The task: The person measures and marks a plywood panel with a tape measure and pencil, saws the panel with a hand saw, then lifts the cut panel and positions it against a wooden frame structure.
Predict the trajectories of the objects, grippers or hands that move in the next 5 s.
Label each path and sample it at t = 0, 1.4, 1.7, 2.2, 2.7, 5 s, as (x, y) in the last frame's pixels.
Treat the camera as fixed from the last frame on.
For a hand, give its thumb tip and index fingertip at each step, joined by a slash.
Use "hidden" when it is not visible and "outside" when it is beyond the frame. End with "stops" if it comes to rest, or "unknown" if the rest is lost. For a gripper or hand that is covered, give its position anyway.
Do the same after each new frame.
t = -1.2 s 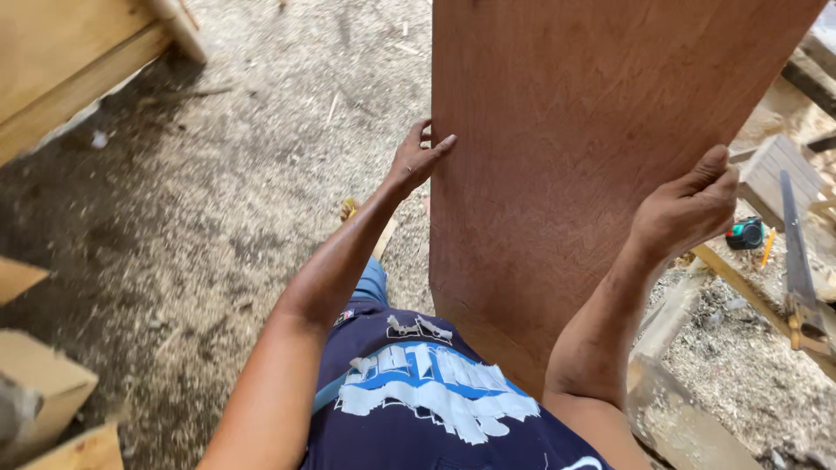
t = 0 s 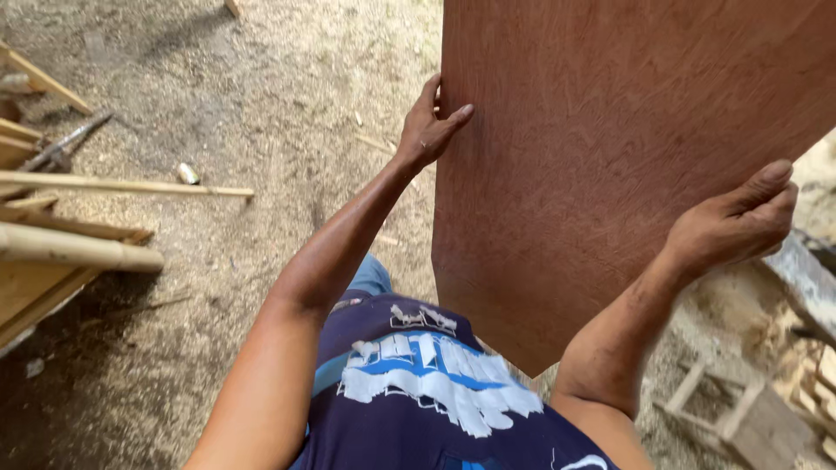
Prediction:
reddish-brown plywood panel: (594, 144) outside outside outside outside outside
left hand: (470, 108)/(441, 73) outside outside outside outside outside
right hand: (776, 175)/(741, 207) outside outside outside outside outside

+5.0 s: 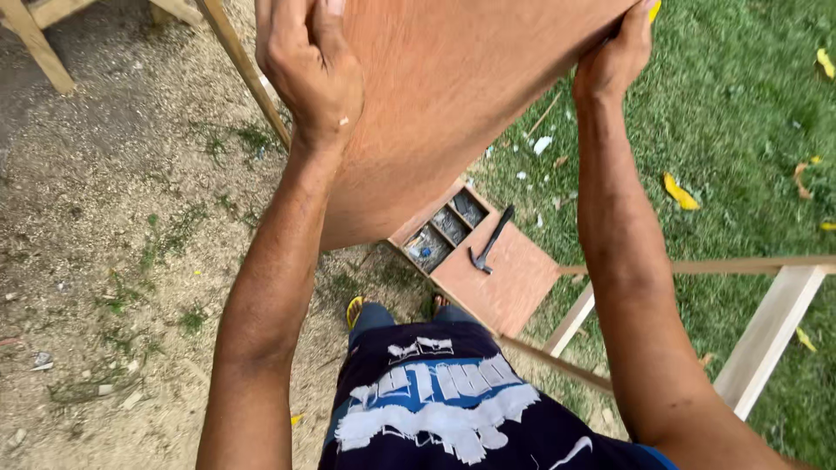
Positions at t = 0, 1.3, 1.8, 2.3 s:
reddish-brown plywood panel: (451, 85) (472, 11) outside (438, 26)
left hand: outside/(327, 4) (389, 59)/(373, 63) (383, 53)/(362, 66) (390, 43)/(366, 54)

